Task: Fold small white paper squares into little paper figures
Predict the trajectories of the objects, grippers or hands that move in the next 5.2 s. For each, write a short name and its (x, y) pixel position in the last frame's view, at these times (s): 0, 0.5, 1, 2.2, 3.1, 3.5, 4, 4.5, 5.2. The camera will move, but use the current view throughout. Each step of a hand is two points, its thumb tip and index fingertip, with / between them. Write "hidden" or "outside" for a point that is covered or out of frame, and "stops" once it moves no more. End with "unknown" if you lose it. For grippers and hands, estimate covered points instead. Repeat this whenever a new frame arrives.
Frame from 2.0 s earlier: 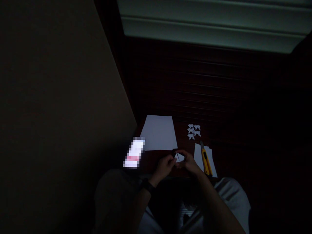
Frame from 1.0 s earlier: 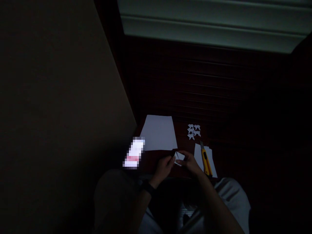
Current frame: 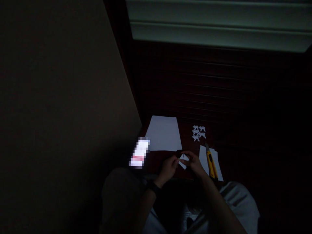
small folded white paper: (183, 161) (184, 161) (183, 161) (178, 160) (178, 159) (179, 159) (177, 162) stops
left hand: (178, 160)/(178, 165) (180, 160)/(180, 166) (178, 159)/(178, 165) (176, 158)/(176, 152) (176, 158)/(176, 151) (177, 158)/(176, 151) (178, 159)/(178, 155) stops
right hand: (182, 160)/(183, 153) (183, 159)/(183, 153) (185, 157)/(184, 152) (185, 164)/(182, 157) (183, 160)/(181, 159) stops

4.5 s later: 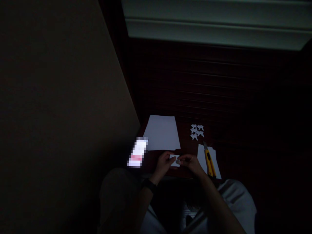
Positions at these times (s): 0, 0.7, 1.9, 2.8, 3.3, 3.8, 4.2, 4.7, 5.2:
small folded white paper: (175, 161) (175, 161) (175, 160) (176, 162) (175, 160) (178, 161) (179, 162) (178, 166) (180, 167)
left hand: (175, 157)/(174, 155) (175, 157)/(174, 155) (175, 158)/(176, 153) (177, 160)/(177, 157) (175, 158)/(175, 155) (176, 158)/(176, 155) (179, 162)/(179, 155) (178, 160)/(180, 158) (178, 161)/(178, 162)

